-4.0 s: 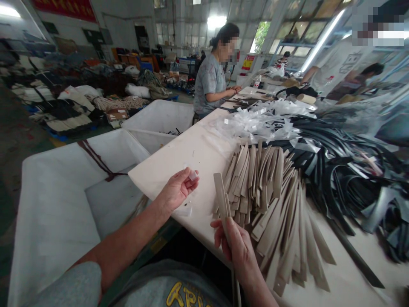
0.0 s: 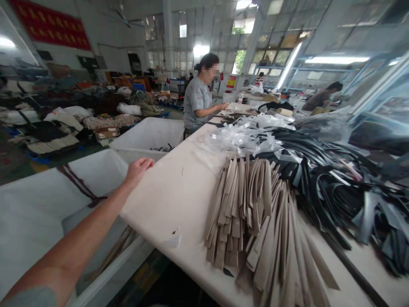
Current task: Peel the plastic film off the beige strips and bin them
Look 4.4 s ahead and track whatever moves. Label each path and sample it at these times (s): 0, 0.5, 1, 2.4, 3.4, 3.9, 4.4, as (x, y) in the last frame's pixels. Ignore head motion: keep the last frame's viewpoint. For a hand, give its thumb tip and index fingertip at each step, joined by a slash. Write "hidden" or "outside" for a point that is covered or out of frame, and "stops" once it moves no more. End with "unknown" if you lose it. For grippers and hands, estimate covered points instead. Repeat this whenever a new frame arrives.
beige strip: hidden hidden hidden (215, 246) (202, 238) (202, 224) (202, 225)
clear plastic sleeve: hidden hidden (193, 183) (188, 198) (183, 187) (196, 206) (201, 222)
left hand: (152, 160)/(154, 163) (215, 171)/(215, 171) (190, 189)/(194, 190) (189, 190)/(188, 194) (189, 192)/(192, 192) (199, 204)/(206, 204) unknown

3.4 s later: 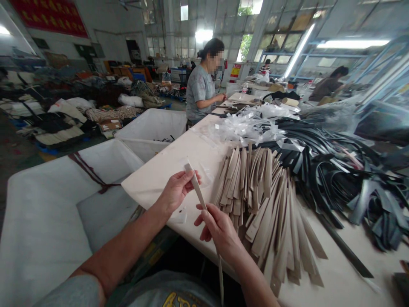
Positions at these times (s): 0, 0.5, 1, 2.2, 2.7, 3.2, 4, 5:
beige strip: (206, 214) (207, 203) (206, 205) (79, 172) hidden hidden hidden hidden
clear plastic sleeve: (189, 171) (201, 187) (205, 202) hidden hidden hidden hidden hidden
clear plastic sleeve: hidden hidden hidden (194, 187) (194, 187) (188, 189) (190, 190) (198, 198)
left hand: (195, 174)/(198, 176) (204, 185)/(210, 186) unknown

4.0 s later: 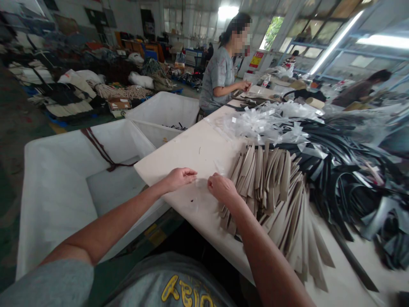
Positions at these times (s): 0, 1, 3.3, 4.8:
bunch of beige strips: hidden hidden outside (227, 198)
clear plastic sleeve: (201, 182) (214, 192) (201, 187) (187, 171)
left hand: (197, 179)/(197, 175) (219, 209)/(215, 201) (199, 188)/(199, 184) (196, 182)/(197, 185)
right hand: (207, 185)/(210, 185) (218, 187)/(216, 192) outside/(386, 237) (215, 220)/(213, 227)

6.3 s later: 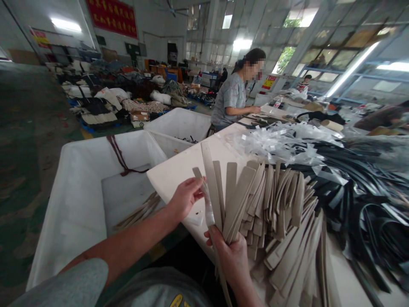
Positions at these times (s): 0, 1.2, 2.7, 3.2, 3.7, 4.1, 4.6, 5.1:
bunch of beige strips: (228, 209) (244, 188) hidden hidden hidden (242, 209) (245, 181) (287, 218)
beige strip: (210, 215) (155, 170) hidden hidden hidden hidden hidden hidden
clear plastic sleeve: hidden hidden hidden (241, 152) (228, 177) (220, 218) (221, 213) (206, 186)
left hand: (206, 183)/(207, 185) (153, 163)/(159, 167) (239, 163)/(239, 156) (245, 160)/(240, 162) (227, 180)/(229, 179) (212, 225)/(221, 229) (219, 215)/(219, 217) (205, 178)/(206, 180)
right hand: (212, 224)/(207, 235) (227, 212)/(225, 218) unknown

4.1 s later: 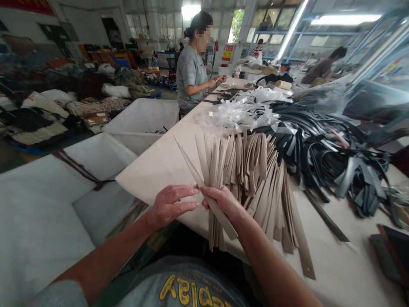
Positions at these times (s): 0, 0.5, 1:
bunch of beige strips: (214, 183) (212, 157) (250, 178)
clear plastic sleeve: (196, 198) (197, 193) (179, 173)
left hand: (190, 207)/(198, 207) (195, 196)/(197, 197) (176, 166)/(177, 167)
right hand: (201, 188)/(200, 193) (203, 180)/(202, 184) (229, 200)/(224, 209)

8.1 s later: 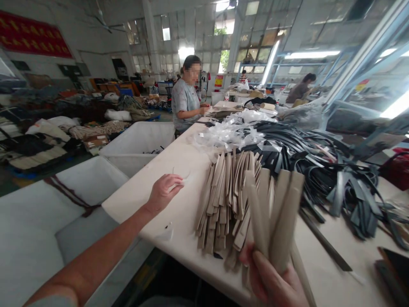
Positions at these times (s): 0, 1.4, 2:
bunch of beige strips: (273, 226) (217, 216) (212, 223)
clear plastic sleeve: (181, 177) (168, 193) (175, 187)
left hand: (182, 185)/(183, 185) (168, 183)/(166, 186) (171, 179)/(174, 179)
right hand: (252, 249)/(244, 252) (206, 242)/(205, 259) (203, 250)/(206, 264)

